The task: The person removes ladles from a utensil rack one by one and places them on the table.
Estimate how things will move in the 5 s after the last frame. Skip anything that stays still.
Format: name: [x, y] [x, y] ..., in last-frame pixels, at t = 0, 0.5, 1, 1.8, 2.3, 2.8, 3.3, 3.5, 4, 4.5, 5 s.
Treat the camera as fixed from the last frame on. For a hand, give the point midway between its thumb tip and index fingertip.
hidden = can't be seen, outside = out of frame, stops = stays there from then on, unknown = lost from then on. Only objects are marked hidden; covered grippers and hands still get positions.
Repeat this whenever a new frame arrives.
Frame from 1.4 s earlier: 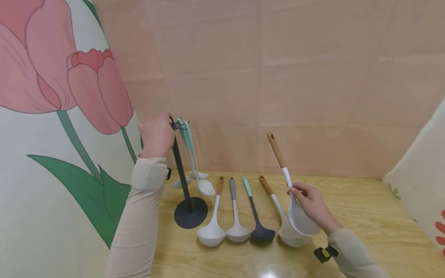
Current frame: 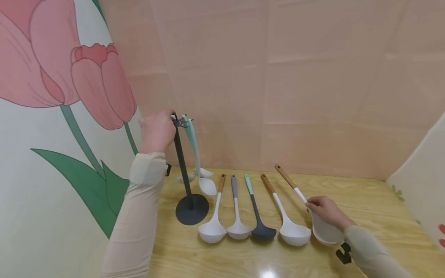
white ladle with teal handle: [197, 156] [197, 156] [197, 156] [197, 156] [197, 156] [197, 156] [196, 168] [196, 169] [198, 175] [201, 175] [203, 175]
right hand: [314, 205] [314, 208] [314, 209] [291, 197] [244, 195] [209, 183] [201, 182] [200, 182] [198, 190] [199, 191] [202, 188]

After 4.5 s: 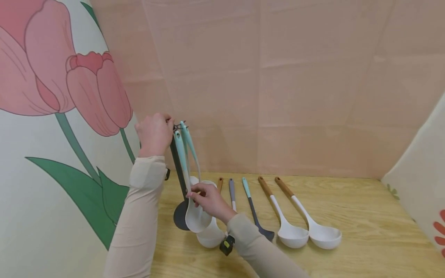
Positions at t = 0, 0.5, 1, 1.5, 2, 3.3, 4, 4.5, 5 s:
white ladle with teal handle: [186, 177] [188, 176] [188, 177] [191, 177] [192, 179] [212, 176] [225, 179] [243, 179] [266, 181]
right hand: [195, 194] [198, 192] [200, 192] [201, 192] [202, 192] [220, 190] [233, 192] [250, 192] [274, 193]

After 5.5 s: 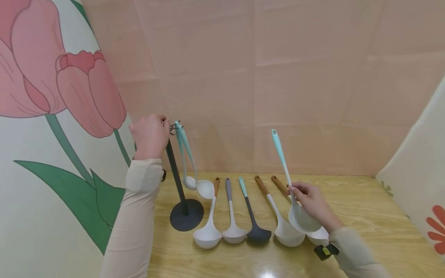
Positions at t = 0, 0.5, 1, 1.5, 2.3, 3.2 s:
white ladle with teal handle: [288, 177] [309, 184] [320, 191] [322, 202] [318, 207] [302, 190]
right hand: [297, 187] [319, 193] [332, 199] [336, 211] [331, 214] [304, 199]

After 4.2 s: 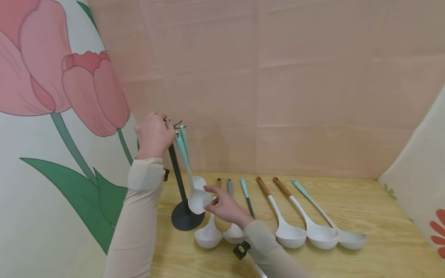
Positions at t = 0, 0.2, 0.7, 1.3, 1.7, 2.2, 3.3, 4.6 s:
white ladle with teal handle: [188, 171] [188, 171] [184, 177] [186, 178] [188, 178] [190, 178] [204, 173] [220, 183]
right hand: [213, 196] [202, 192] [193, 194] [195, 195] [197, 194] [199, 195] [211, 190] [228, 197]

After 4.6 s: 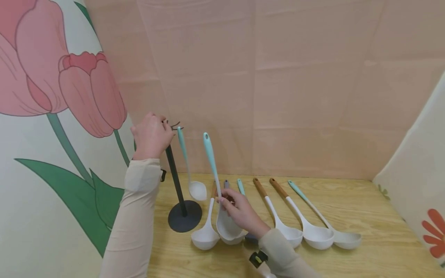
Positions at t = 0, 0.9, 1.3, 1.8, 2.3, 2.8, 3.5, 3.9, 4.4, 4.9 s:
white ladle with teal handle: [218, 184] [234, 185] [243, 185] [262, 187] [287, 186] [304, 188] [334, 187] [341, 187] [340, 199] [338, 212]
right hand: [226, 198] [242, 200] [250, 199] [270, 201] [295, 200] [312, 199] [347, 197] [356, 195] [356, 206] [352, 217]

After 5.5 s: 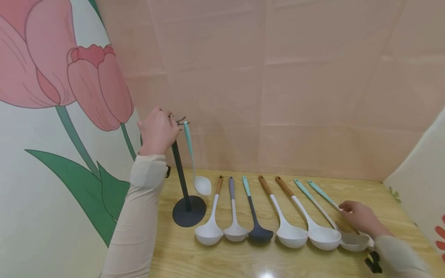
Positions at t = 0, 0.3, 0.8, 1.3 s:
right hand: [347, 209] [317, 196] [261, 190] [223, 198]

